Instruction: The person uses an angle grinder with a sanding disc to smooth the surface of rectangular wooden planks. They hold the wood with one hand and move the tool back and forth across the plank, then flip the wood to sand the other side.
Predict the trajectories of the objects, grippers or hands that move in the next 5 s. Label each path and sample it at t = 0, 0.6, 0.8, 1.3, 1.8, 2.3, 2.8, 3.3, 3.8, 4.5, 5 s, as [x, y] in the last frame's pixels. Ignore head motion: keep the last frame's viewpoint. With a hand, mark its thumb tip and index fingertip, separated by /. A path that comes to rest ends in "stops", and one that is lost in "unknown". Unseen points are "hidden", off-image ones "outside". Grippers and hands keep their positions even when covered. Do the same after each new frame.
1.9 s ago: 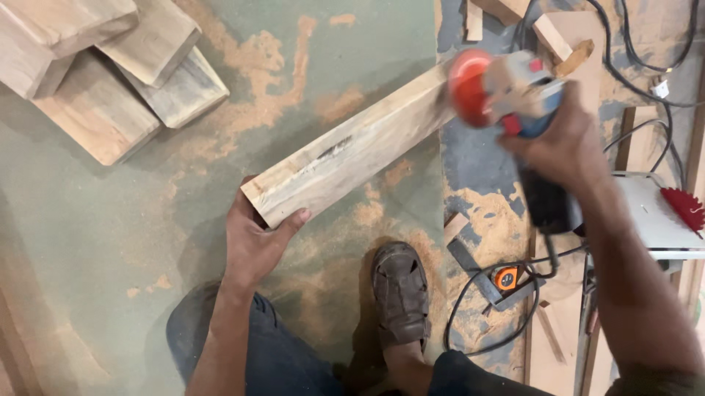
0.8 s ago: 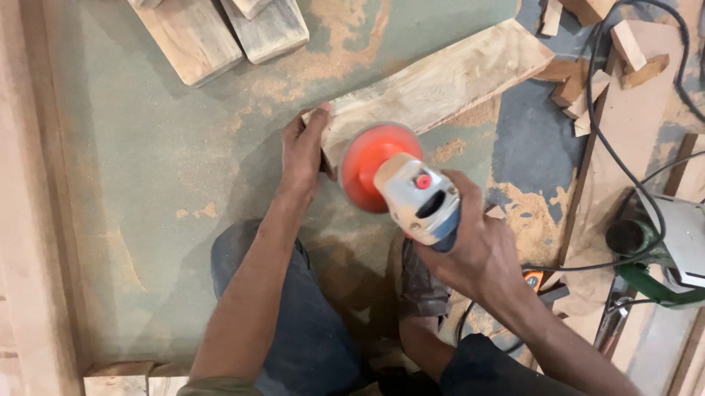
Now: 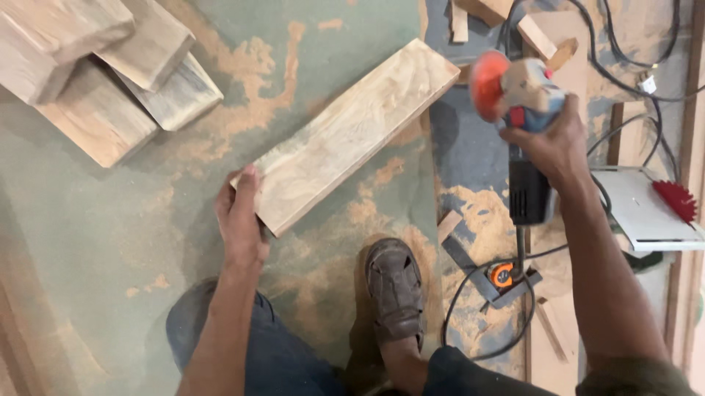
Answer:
angle grinder with orange sanding disc: [531, 119] [525, 186] [529, 185] [525, 194] [533, 202] [564, 206] [583, 214] [573, 225] [479, 244] [514, 227] [445, 244]
rectangular wooden plank: [350, 134] [333, 88] [335, 92] [350, 94] [342, 133] [347, 126] [371, 112] [354, 94] [331, 100] stops
left hand: [248, 171]/[257, 169] [280, 188]/[286, 181] [292, 181]/[261, 161] [296, 197]/[276, 172] [309, 215]/[252, 158] [344, 156]/[375, 105] [463, 149]/[378, 148] [368, 143]/[394, 113] [320, 117]/[357, 108] [335, 122]/[365, 101] [329, 114]/[362, 99]
right hand: [504, 134]/[551, 101] [500, 195]/[541, 163] [503, 194]/[544, 163] [499, 204]/[536, 170] [507, 207]/[542, 178] [538, 212]/[577, 189] [563, 216]/[601, 193] [546, 228]/[587, 201] [449, 259]/[508, 204] [481, 234]/[545, 190] [422, 259]/[473, 204]

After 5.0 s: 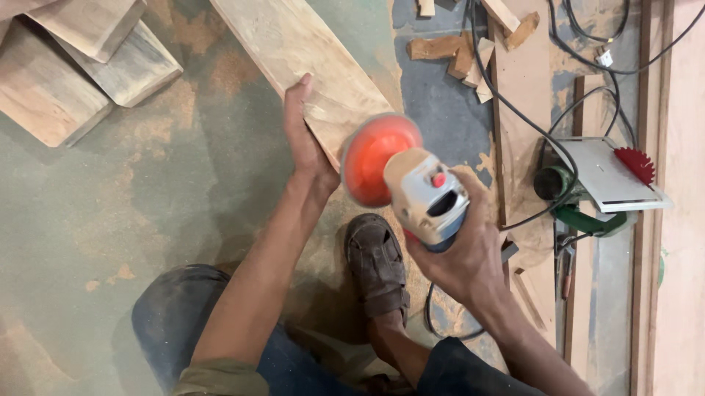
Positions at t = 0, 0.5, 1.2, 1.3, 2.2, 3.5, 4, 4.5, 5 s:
angle grinder with orange sanding disc: [432, 215] [458, 190] [489, 198] [466, 205] [461, 196] [438, 190] [449, 164] [414, 182] [411, 191]
rectangular wooden plank: [300, 68] [301, 52] [285, 44] [286, 42] [283, 38] [275, 32] [274, 32] [272, 36] [272, 40]
left hand: [300, 79]/[336, 64] [303, 81]/[336, 64] [277, 63]/[322, 45] [273, 60]/[321, 44] [285, 65]/[325, 45] [270, 85]/[304, 71] [269, 83]/[301, 73] [270, 83]/[296, 70] [269, 87]/[302, 69]
right hand: [409, 233]/[459, 169] [433, 212]/[489, 154] [459, 224]/[480, 202] [438, 235]/[462, 206] [432, 224]/[459, 197] [413, 217]/[441, 185] [419, 194]/[445, 163] [395, 212]/[424, 175] [394, 221]/[422, 183]

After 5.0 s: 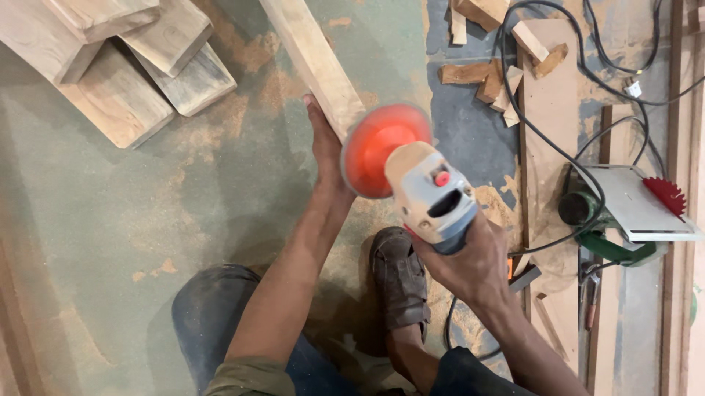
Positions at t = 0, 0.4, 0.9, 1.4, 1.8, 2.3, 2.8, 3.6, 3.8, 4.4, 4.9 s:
angle grinder with orange sanding disc: [433, 209] [500, 196] [488, 201] [406, 220] [449, 193] [442, 202] [427, 206] [412, 216] [418, 210] [494, 206] [469, 205]
rectangular wooden plank: [312, 64] [287, 74] [279, 82] [299, 81] [296, 78] [295, 77] [297, 75] [304, 70] [299, 72] [291, 68] [314, 72]
left hand: [306, 106]/[335, 91] [318, 114]/[352, 104] [257, 117]/[304, 89] [275, 104]/[329, 82] [276, 104]/[318, 77] [278, 106]/[324, 77] [277, 108]/[321, 80] [283, 105]/[333, 79] [282, 104]/[333, 78] [292, 119]/[314, 115] [305, 112]/[336, 104]
right hand: [415, 236]/[444, 203] [468, 215]/[493, 196] [457, 224]/[479, 201] [393, 247]/[425, 207] [424, 216]/[451, 190] [420, 229]/[447, 206] [411, 235]/[434, 211] [401, 246]/[430, 210] [408, 240]/[435, 213] [468, 225]/[487, 203] [438, 229]/[459, 202]

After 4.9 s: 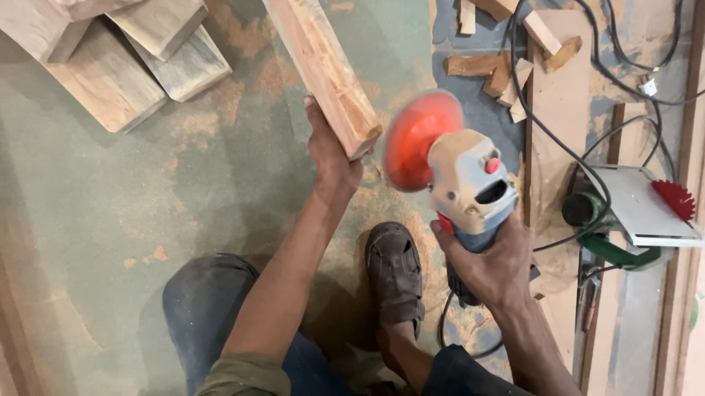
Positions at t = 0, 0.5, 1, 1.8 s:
angle grinder with orange sanding disc: [471, 204] [472, 186] [446, 195] [474, 193]
right hand: [438, 227]/[461, 200] [441, 209]/[461, 190] [423, 218]/[444, 196] [441, 213]/[465, 190]

